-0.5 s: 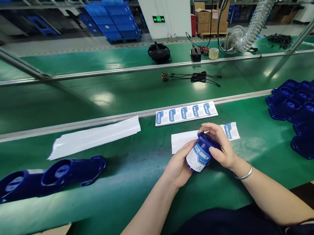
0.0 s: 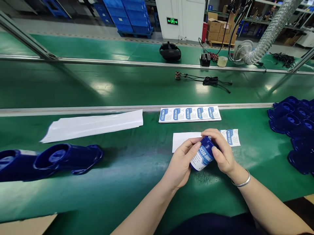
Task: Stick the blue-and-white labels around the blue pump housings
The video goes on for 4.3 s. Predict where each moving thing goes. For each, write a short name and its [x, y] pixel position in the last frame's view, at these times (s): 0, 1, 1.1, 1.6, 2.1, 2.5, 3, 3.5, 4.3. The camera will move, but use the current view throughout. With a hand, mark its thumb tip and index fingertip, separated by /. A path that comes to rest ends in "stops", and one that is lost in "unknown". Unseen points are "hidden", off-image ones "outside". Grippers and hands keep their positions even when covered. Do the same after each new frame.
blue pump housing: [203, 154] [201, 156] [201, 156] [201, 155] [201, 154] [203, 154] [203, 156] [208, 153] [190, 146]
left hand: [202, 143]/[203, 140] [200, 142]/[203, 141] [201, 143]/[203, 142] [209, 150]/[205, 143] [210, 149]/[205, 145] [211, 153]/[207, 145] [209, 150]/[207, 145] [215, 168]/[210, 144] [197, 147]/[183, 131]
right hand: [212, 148]/[203, 135] [209, 153]/[202, 139] [209, 153]/[200, 139] [210, 147]/[200, 138] [205, 141]/[199, 134] [204, 138]/[198, 138] [202, 143]/[197, 140] [207, 139]/[203, 132] [214, 132]/[206, 129]

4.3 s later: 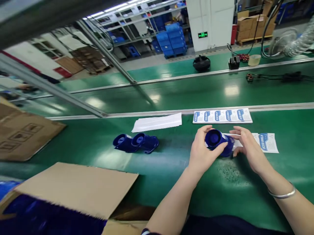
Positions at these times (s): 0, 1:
blue pump housing: [218, 142] [160, 138]
left hand: [225, 144]/[212, 128] [161, 147]/[149, 133]
right hand: [242, 132]/[234, 128] [236, 134]/[230, 135]

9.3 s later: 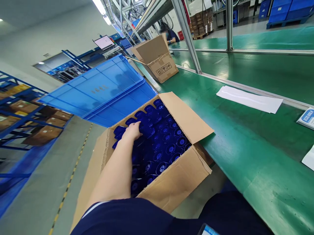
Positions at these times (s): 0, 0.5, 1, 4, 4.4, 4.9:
left hand: [145, 127]/[142, 122] [151, 101]/[149, 93] outside outside outside unknown

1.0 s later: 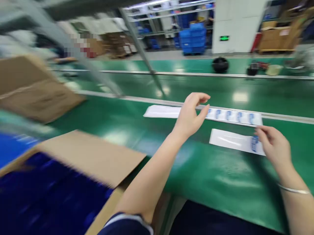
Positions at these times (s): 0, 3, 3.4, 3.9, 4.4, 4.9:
blue pump housing: hidden outside outside [271, 131] [219, 134] [228, 136]
blue-and-white label: [257, 144] outside outside outside [257, 130] [257, 134]
left hand: [208, 107]/[211, 101] [238, 144]/[235, 129] [244, 144]/[239, 128] unknown
right hand: [259, 131]/[255, 131] outside outside unknown

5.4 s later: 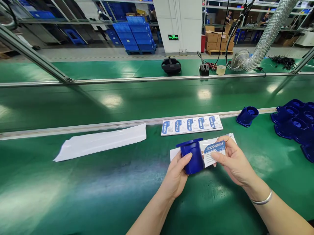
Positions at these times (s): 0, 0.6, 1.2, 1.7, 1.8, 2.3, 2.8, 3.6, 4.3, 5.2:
blue-and-white label: [214, 153] [212, 159] [210, 155] [210, 156] [210, 156] [210, 156] [210, 156] [210, 156] [210, 156] [205, 160]
left hand: [192, 152]/[194, 143] [194, 152]/[191, 138] [195, 154]/[187, 140] [195, 154]/[190, 141] [195, 154]/[190, 141] [195, 154]/[189, 140] [195, 154]/[189, 141] [195, 153]/[188, 141] stops
right hand: [212, 154]/[215, 144] [207, 160]/[212, 157] [205, 158]/[210, 154] [204, 159]/[209, 155] [204, 159]/[209, 155] [204, 158]/[209, 155] [204, 158]/[209, 155] [204, 158]/[208, 155] [205, 158]/[209, 155] [200, 161]/[204, 159]

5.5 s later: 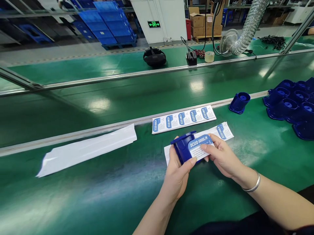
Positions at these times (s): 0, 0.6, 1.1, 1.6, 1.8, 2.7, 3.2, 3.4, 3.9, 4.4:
blue pump housing: [185, 149] [183, 151] [188, 157] [187, 155] [190, 156] [204, 163] [203, 161] [204, 159] [203, 157] [202, 157]
blue-and-white label: [201, 148] [197, 152] [196, 159] [190, 160] [189, 160] [203, 168] [201, 163] [201, 161] [200, 159] [200, 158]
left hand: [196, 155]/[181, 137] [186, 150]/[186, 140] [184, 158]/[189, 147] [178, 154]/[187, 145] [182, 149]/[198, 147] [198, 155]/[210, 156] [208, 172]/[206, 153] [215, 177]/[207, 152] [197, 149]/[204, 147] [200, 150]/[203, 151]
right hand: [200, 145]/[202, 147] [203, 146]/[212, 150] [206, 147]/[217, 159] [204, 143]/[208, 146] [212, 138]/[207, 131] [208, 149]/[204, 129] [201, 147]/[204, 125] [201, 144]/[205, 124] [202, 141]/[203, 128] [203, 142]/[203, 129]

